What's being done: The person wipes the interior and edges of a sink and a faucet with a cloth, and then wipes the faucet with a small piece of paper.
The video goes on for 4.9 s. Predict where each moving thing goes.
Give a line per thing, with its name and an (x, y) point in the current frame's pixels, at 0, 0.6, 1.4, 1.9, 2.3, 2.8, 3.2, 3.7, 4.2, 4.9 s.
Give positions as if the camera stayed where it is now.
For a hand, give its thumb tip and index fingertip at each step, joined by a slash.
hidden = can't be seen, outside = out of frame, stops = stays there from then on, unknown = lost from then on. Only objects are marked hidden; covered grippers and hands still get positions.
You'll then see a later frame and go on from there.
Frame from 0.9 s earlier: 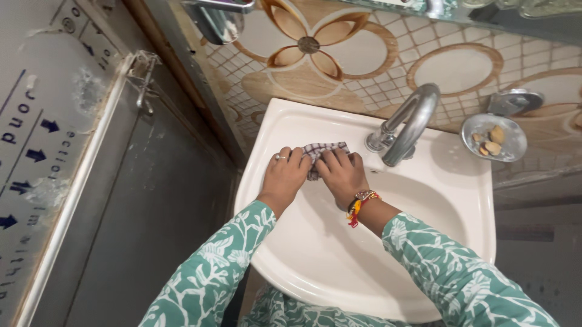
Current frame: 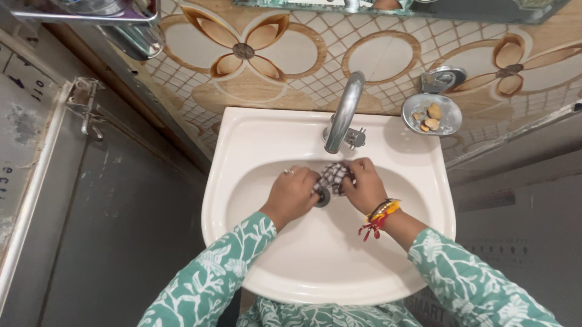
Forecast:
checkered cloth: (334, 176) (344, 181) (370, 95) (347, 127) (361, 84) (348, 121) (357, 96) (371, 98) (364, 90) (355, 92)
left hand: (313, 192)/(315, 177) (341, 221)/(332, 185) (332, 151)/(321, 134) (328, 150)/(322, 142) stops
right hand: (347, 178)/(344, 160) (356, 185)/(345, 177) (375, 103)/(383, 73) (349, 139)/(341, 113) (366, 96)/(361, 67) (352, 130)/(341, 108) (368, 107)/(356, 80) (372, 82)/(363, 73) (376, 99)/(363, 72) (370, 104)/(353, 76)

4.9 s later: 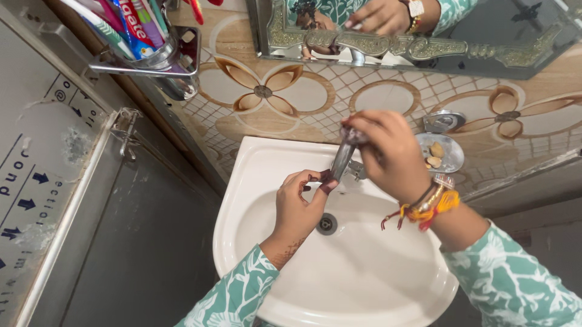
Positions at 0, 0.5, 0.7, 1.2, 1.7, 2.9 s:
checkered cloth: (355, 136) (367, 154) (365, 155) (374, 129) (373, 128) (345, 162)
right hand: (368, 147)/(353, 123) (366, 140)/(361, 134) (363, 139)/(358, 134) (373, 120)/(372, 103) (373, 119)/(369, 106) (348, 168)/(338, 147)

